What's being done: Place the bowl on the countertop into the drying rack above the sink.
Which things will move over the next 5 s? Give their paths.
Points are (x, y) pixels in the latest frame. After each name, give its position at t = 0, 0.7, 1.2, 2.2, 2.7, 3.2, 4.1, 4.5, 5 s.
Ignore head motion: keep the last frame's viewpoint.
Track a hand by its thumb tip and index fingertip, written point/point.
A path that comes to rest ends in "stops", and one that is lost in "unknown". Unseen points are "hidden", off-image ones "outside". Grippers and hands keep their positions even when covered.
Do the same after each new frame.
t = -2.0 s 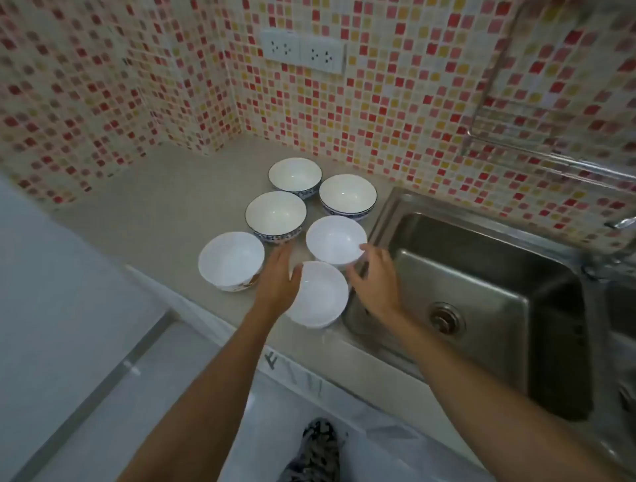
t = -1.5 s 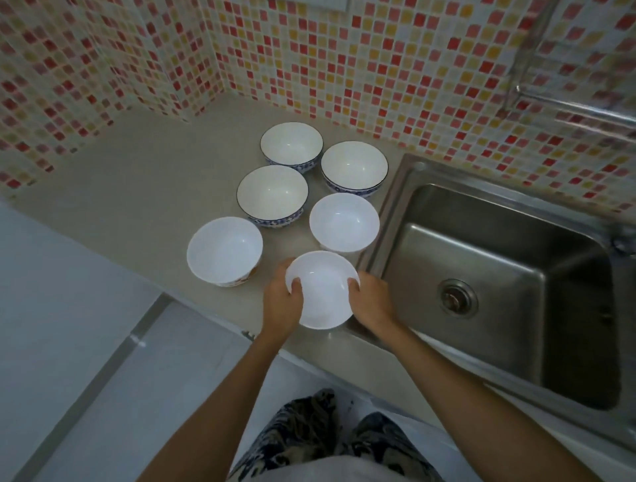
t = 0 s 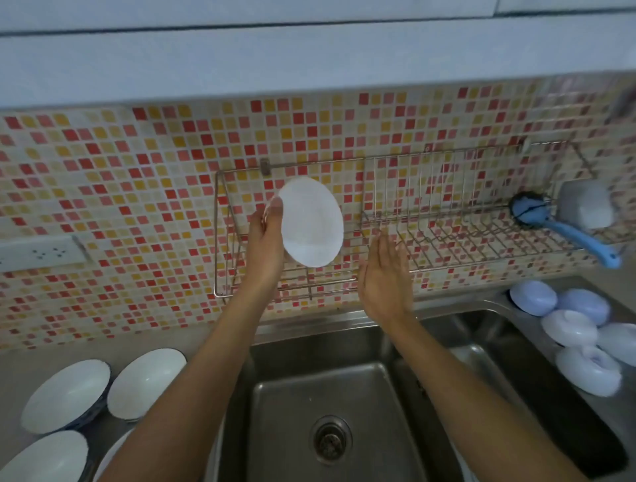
white bowl with green and orange print: (307, 222) (345, 246) (332, 249) (341, 243) stops
white bowl with orange bear print: (113, 457) (113, 457) (113, 457) (113, 457) (113, 457) (142, 468) (177, 361) (208, 284) (268, 225)
left hand: (274, 201)/(269, 199) (367, 267)/(355, 228) (347, 264)/(338, 231) (326, 272)/(317, 254) (135, 454)/(104, 451) outside (119, 363)/(142, 348) (146, 285)/(162, 269) (275, 236)/(238, 194)
right hand: (363, 258)/(377, 238) (366, 261)/(382, 240) (362, 260)/(377, 240) (351, 283)/(368, 254) (220, 439)/(233, 393) (178, 459)/(187, 431) (209, 360)/(216, 349) (308, 270)/(310, 259) (325, 287)/(331, 266)

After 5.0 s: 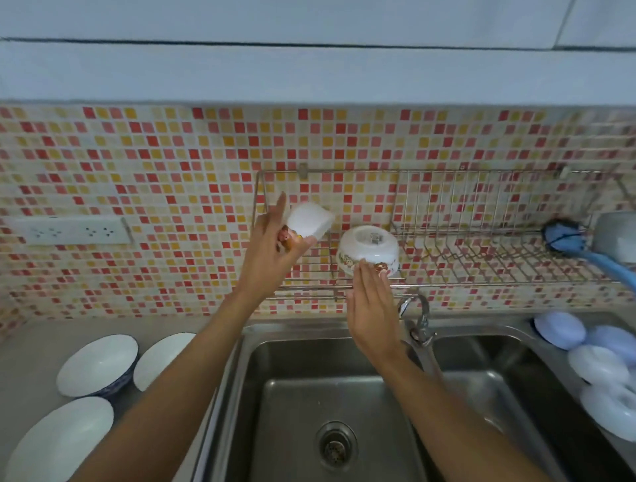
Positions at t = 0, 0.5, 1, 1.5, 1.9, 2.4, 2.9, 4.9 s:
white bowl with orange bear print: (305, 225) (301, 253) (297, 256) (298, 257) (297, 251) stops
white bowl with cartoon line drawing: outside outside outside outside outside outside outside (254, 305)
left hand: (312, 235)/(282, 193) (313, 280)/(307, 238) (307, 272)/(309, 242) (301, 274)/(310, 245) (294, 270)/(296, 251) (307, 275)/(299, 247) (276, 309)/(262, 276) (203, 291)/(223, 288)
right hand: (351, 290)/(358, 271) (349, 292)/(359, 268) (347, 293)/(359, 268) (347, 294)/(358, 271) (347, 287)/(358, 268) (346, 273)/(368, 248) (307, 296)/(326, 264) (327, 279)/(322, 274)

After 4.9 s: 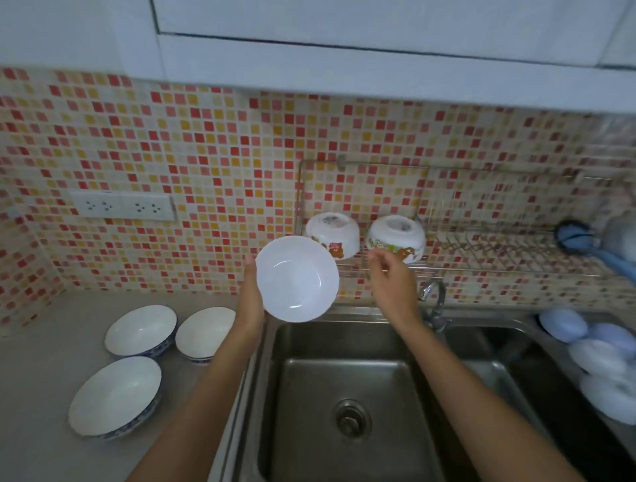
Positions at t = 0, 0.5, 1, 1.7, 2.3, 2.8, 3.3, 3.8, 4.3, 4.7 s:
white bowl with cartoon line drawing: (297, 278) (353, 242) (411, 199) (398, 232) (384, 236) stops
dark-rimmed bowl with blue patterned bands: (205, 334) (205, 334) (205, 334) (205, 334) (205, 334) (205, 334) (205, 334) (205, 334) (215, 335) (236, 338)
left hand: (262, 260)/(277, 259) (324, 219)/(327, 218) (423, 212)/(409, 179) (405, 257)/(411, 221) (357, 229)/(346, 214) (354, 245)/(337, 223) (240, 363)/(210, 342) (200, 346)/(187, 347) (192, 356)/(180, 349) (210, 343)/(203, 343)
right hand: (372, 255)/(365, 252) (415, 265)/(421, 257) (417, 265)/(419, 262) (414, 268)/(418, 256) (401, 248)/(414, 230) (401, 254)/(414, 236) (272, 371)/(285, 334) (224, 349)/(242, 326) (233, 348)/(244, 332) (258, 353)/(261, 339)

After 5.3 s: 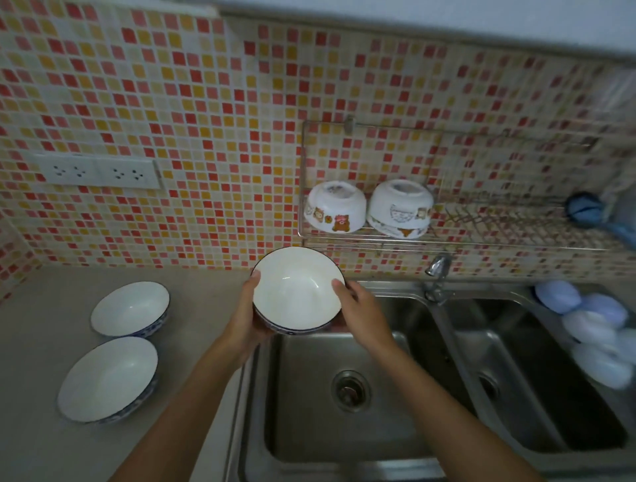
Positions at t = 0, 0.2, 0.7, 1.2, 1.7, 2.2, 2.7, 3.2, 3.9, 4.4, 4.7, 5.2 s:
dark-rimmed bowl with blue patterned bands: (297, 289) (325, 271) (362, 194) (363, 133) (348, 177) (339, 198) (340, 207) (338, 207) (330, 209) stops
large blue floral bowl: (108, 380) (108, 380) (108, 380) (108, 380) (108, 380) (108, 380) (108, 380) (108, 380) (108, 380) (108, 380) (113, 377) (172, 355)
left hand: (258, 270)/(278, 265) (281, 246)/(301, 242) (336, 167)/(336, 170) (380, 135)/(352, 106) (374, 199)/(358, 164) (359, 234)/(361, 187) (357, 235)/(367, 189) (357, 238)/(365, 191) (341, 254)/(327, 224) (91, 377)/(53, 373) (76, 404)/(69, 392) (135, 351)/(136, 352)
right hand: (335, 282)/(330, 281) (385, 238)/(373, 257) (411, 218)/(424, 199) (414, 219)/(421, 202) (411, 222)/(419, 203) (410, 224)/(419, 204) (410, 224)/(418, 205) (412, 223)/(419, 205) (398, 244)/(407, 218) (164, 385)/(185, 342) (132, 377)/(156, 352) (210, 361)/(207, 341)

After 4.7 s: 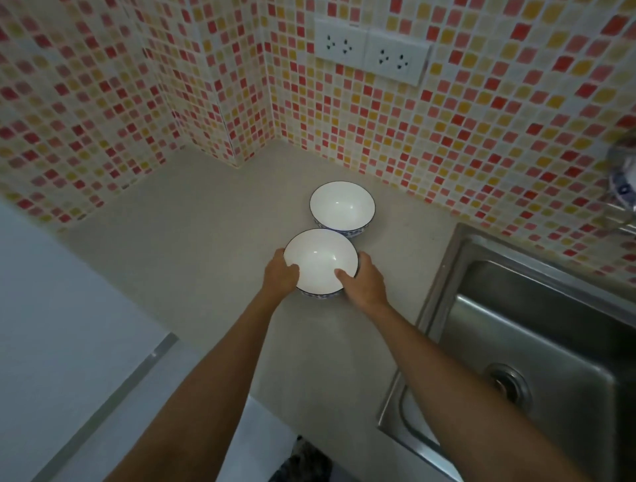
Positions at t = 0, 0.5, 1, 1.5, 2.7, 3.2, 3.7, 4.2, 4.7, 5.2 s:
large blue floral bowl: (320, 261) (376, 271) (634, 301) outside outside outside outside stops
left hand: (293, 269)/(287, 255) (352, 253)/(347, 252) (602, 243)/(635, 257) outside outside outside outside outside (433, 246)/(416, 211) (322, 205)/(298, 192)
right hand: (336, 270)/(355, 257) (409, 295)/(407, 272) outside outside outside outside outside outside (466, 289)/(482, 261) (355, 225)/(389, 215)

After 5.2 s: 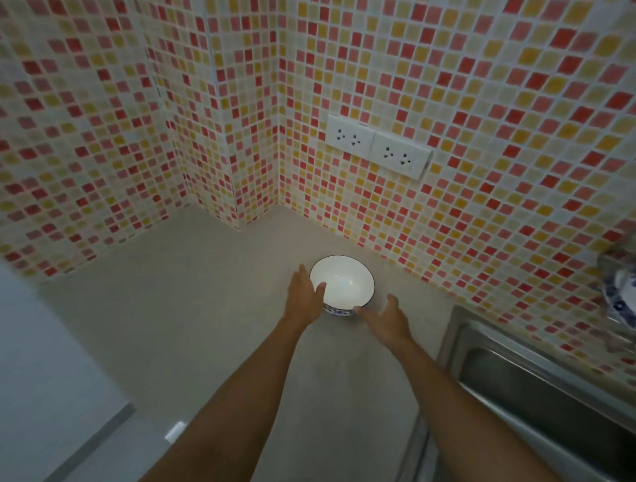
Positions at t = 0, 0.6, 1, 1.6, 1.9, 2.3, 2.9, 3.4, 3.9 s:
blue floral bowl: (342, 284) (353, 296) (431, 323) outside outside outside outside outside outside
left hand: (323, 282)/(299, 266) (326, 300)/(321, 292) (401, 285)/(421, 295) outside outside outside outside outside outside
right hand: (355, 306)/(389, 295) (366, 322)/(369, 308) (453, 364)/(461, 339) outside outside outside outside outside outside

